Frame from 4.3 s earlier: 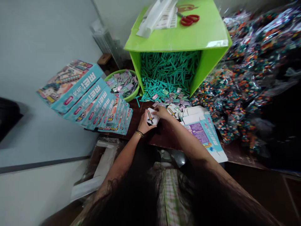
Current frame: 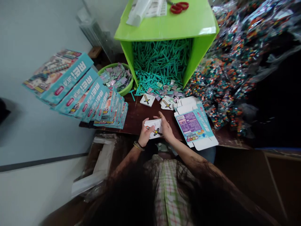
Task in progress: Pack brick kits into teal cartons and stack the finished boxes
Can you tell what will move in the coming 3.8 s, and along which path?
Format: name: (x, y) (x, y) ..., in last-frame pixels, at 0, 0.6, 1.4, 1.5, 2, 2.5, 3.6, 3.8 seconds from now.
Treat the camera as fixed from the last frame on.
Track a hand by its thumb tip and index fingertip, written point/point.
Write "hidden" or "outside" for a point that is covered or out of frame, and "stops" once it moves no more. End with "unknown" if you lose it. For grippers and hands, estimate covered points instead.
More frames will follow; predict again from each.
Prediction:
thick stack of sword cards: (154, 128) (151, 132) (150, 124) (151, 126) (151, 127) (161, 124) (165, 128) (165, 130)
left hand: (155, 126)/(150, 118) (147, 129)/(148, 125) (144, 122)/(144, 118) (136, 121)/(143, 118) (140, 117)/(145, 117) (144, 118)/(151, 118) (170, 135)/(167, 124) (170, 135)/(167, 128)
right hand: (161, 116)/(156, 111) (158, 133)/(153, 124) (151, 128)/(151, 123) (150, 131)/(151, 122) (153, 126)/(148, 121) (162, 124)/(160, 117) (167, 132)/(165, 128) (166, 132)/(165, 130)

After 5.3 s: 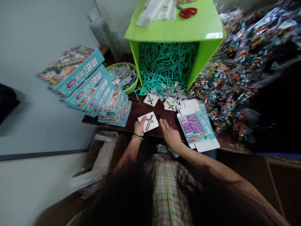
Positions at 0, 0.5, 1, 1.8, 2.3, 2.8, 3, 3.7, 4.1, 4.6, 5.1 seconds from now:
thick stack of sword cards: (149, 122) (146, 118) (155, 126) (157, 103) outside (194, 0) (194, 0) (194, 0) (194, 0) (194, 0) hidden
teal carton: (196, 126) (196, 126) (196, 126) (196, 126) (196, 126) (196, 126) (196, 126) (196, 126) (196, 124) (175, 129) (156, 137)
left hand: (149, 115)/(147, 118) (144, 112)/(143, 114) (151, 118)/(149, 121) (143, 121)/(143, 118) (141, 122)/(143, 119) unknown
right hand: (165, 131)/(159, 120) (160, 125)/(161, 114) (157, 127)/(155, 122) (158, 99)/(157, 100) outside outside (193, 57)/(190, 55) (178, 138)/(174, 133) (186, 138)/(187, 129) (180, 129)/(188, 118) (168, 130)/(165, 121)

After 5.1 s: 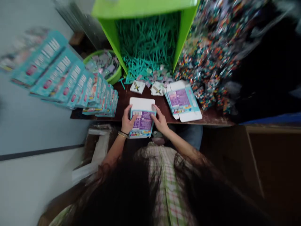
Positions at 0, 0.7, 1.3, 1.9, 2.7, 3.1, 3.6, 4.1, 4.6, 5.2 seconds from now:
teal carton: (142, 119) (134, 124) (129, 130) (123, 132) (119, 131) (125, 113) (162, 100) (166, 99) (112, 88) (117, 102)
left hand: (136, 110)/(131, 102) (124, 114)/(124, 115) (133, 123)/(139, 117) (131, 120)/(135, 115) (125, 125)/(127, 121) (114, 107)/(116, 105) (160, 118)/(162, 110) (176, 120)/(172, 105) (118, 101)/(118, 89) (121, 107)/(121, 99)
right hand: (152, 110)/(150, 104) (142, 116)/(142, 122) unknown

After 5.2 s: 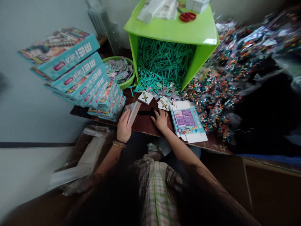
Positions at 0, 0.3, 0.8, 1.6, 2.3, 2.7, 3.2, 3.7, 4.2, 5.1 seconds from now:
teal carton: (132, 114) (135, 117) (133, 117) (133, 119) (132, 119) (132, 116) (135, 116) (135, 117) (136, 118) (138, 119)
stack of flat teal cartons: (188, 121) (188, 121) (188, 121) (197, 128) (192, 126) stops
single sword card: hidden hidden hidden (164, 103) (164, 103) (164, 103) (163, 103) (163, 103) (163, 102) (169, 98)
left hand: (130, 117)/(132, 109) (135, 118)/(137, 114) (130, 117)/(131, 115) (132, 121)/(133, 120) (129, 119)/(130, 119) (129, 115)/(130, 116) (132, 116)/(133, 116) (131, 117)/(133, 117) (132, 119)/(134, 118) (134, 119)/(137, 118)
right hand: (151, 116)/(153, 111) (160, 105)/(162, 102) (162, 107)/(160, 105) (179, 112)/(177, 107) (171, 102)/(169, 102) (149, 110)/(147, 106) (163, 106)/(163, 106) (167, 101)/(165, 101) (162, 105)/(161, 104) (176, 97)/(175, 98)

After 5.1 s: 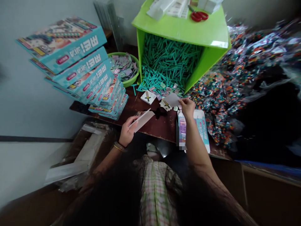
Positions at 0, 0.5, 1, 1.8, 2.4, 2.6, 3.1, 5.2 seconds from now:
teal carton: (142, 120) (143, 121) (144, 120) (142, 118) (135, 117) (137, 116) stops
single sword card: (172, 100) (170, 103) (166, 107) (154, 119) hidden hidden hidden hidden
black sword-shaped plate: (159, 112) (159, 112) (159, 112) (156, 117) (156, 119) (159, 125) (163, 128) (149, 116)
clear bag of colored bricks: hidden hidden hidden hidden hidden hidden (161, 141) (151, 123)
left hand: (138, 120)/(140, 118) (139, 122)/(141, 119) (139, 122)/(142, 119) (138, 118)/(140, 117) (138, 124)/(142, 120) (144, 127)/(145, 121) (164, 131)/(162, 137) (153, 121)/(153, 123)
right hand: (179, 99)/(179, 100) (168, 106)/(170, 110) unknown

